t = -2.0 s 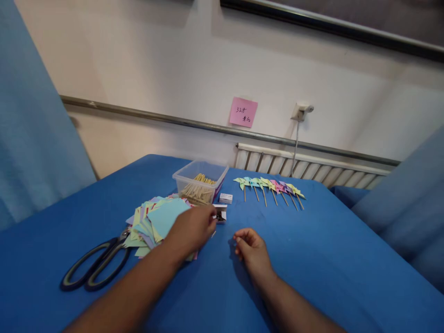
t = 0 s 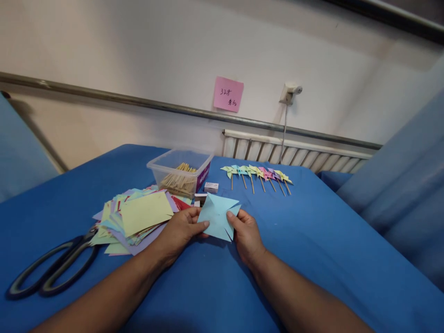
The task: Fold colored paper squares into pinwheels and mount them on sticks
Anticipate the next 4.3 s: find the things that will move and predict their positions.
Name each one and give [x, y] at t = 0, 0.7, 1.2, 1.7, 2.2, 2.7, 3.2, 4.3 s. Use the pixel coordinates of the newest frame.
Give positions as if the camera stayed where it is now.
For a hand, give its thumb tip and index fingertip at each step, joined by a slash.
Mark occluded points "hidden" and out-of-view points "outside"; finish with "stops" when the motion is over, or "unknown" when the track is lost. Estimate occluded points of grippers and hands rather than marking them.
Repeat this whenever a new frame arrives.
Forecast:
light blue pinwheel paper: [219, 216] [215, 211] [207, 211] [210, 216] [212, 217] [211, 218] [210, 218] [214, 239]
left hand: [214, 222]/[213, 214] [212, 214]/[217, 212] [206, 210]/[207, 205] [210, 213]/[214, 218] [216, 222]/[218, 216] [218, 223]/[218, 220] [218, 223]/[217, 221] [216, 239]/[218, 229]
right hand: [228, 214]/[224, 213] [223, 216]/[222, 220] [219, 233]/[218, 212] [217, 226]/[217, 232] [217, 224]/[220, 231] [217, 224]/[220, 232] [216, 225]/[220, 233] [211, 236]/[217, 224]

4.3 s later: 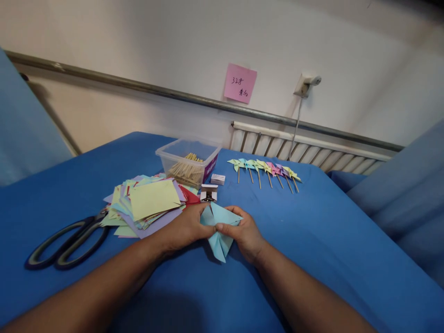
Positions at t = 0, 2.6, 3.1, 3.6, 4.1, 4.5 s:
light blue pinwheel paper: [219, 228] [214, 202] [218, 205] stops
left hand: [222, 229]/[223, 219] [216, 207]/[216, 211] [221, 211]/[220, 210] [223, 211]/[221, 215] [222, 211]/[220, 215] [224, 212]/[221, 212]
right hand: [217, 226]/[222, 214] [218, 221]/[219, 222] [225, 212]/[227, 220] stops

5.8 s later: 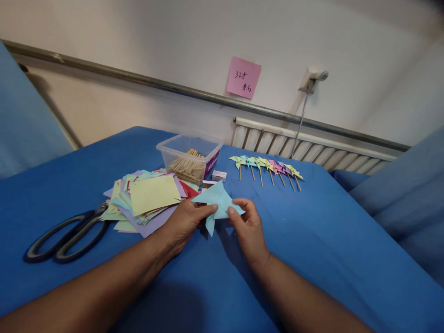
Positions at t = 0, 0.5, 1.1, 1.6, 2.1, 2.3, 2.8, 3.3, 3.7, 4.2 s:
light blue pinwheel paper: [219, 203] [220, 232] [226, 211] [225, 212] [212, 199] [216, 201] [222, 207] stops
left hand: [221, 206]/[221, 204] [219, 232]/[218, 221] [224, 208]/[224, 203] [227, 212]/[227, 216] [210, 198]/[212, 194] [216, 202]/[217, 199] [223, 209]/[224, 207] [224, 209]/[224, 211] [224, 210]/[224, 211] [222, 210]/[219, 214]
right hand: [230, 208]/[233, 205] [219, 227]/[223, 214] [228, 207]/[235, 203] [227, 208]/[234, 204] [222, 221]/[225, 198] [221, 220]/[219, 215] [225, 214]/[231, 220] [225, 215]/[230, 220] [225, 214]/[230, 220] [229, 211]/[235, 201]

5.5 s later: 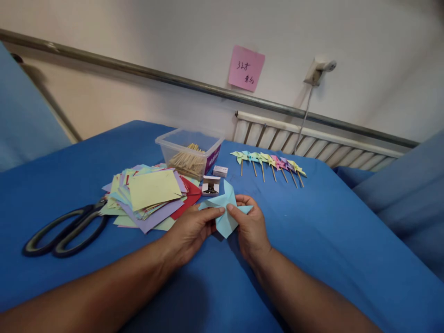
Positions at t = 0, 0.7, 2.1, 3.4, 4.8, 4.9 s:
light blue pinwheel paper: [226, 210] [215, 199] [219, 205] [222, 211] [216, 219] [217, 217]
left hand: [227, 207]/[229, 202] [216, 197]/[216, 193] [224, 208]/[223, 204] unknown
right hand: [229, 204]/[236, 199] [232, 205]/[238, 197] [224, 209]/[229, 215] [225, 209]/[231, 200] [217, 217]/[222, 209] [221, 211]/[224, 205]

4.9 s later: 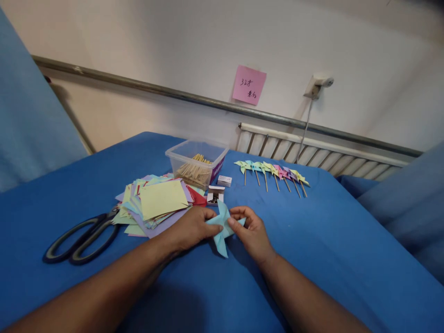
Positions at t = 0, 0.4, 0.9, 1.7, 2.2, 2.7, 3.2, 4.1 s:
light blue pinwheel paper: [223, 226] [203, 187] [202, 187] [202, 188] [202, 188] [202, 187] [202, 187] [216, 202]
left hand: [226, 226]/[219, 231] [205, 190]/[200, 189] [204, 190]/[201, 190] [205, 189]/[201, 190] [204, 190]/[201, 191] [204, 190]/[201, 190] [204, 190]/[200, 190] [217, 203]/[215, 207]
right hand: [228, 220]/[230, 214] [222, 203]/[216, 201] unknown

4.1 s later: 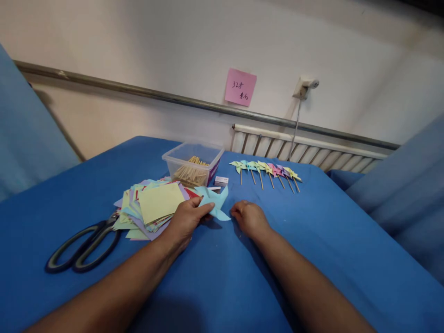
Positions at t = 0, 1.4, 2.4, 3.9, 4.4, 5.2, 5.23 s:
light blue pinwheel paper: [215, 203] [218, 204] [219, 206] [223, 207] stops
left hand: [217, 203]/[214, 208] [220, 205]/[217, 208] [222, 207]/[220, 208] [226, 212]/[223, 219] stops
right hand: [234, 213]/[231, 214] [238, 217]/[237, 219] [244, 216]/[242, 217] [230, 214]/[228, 216] stops

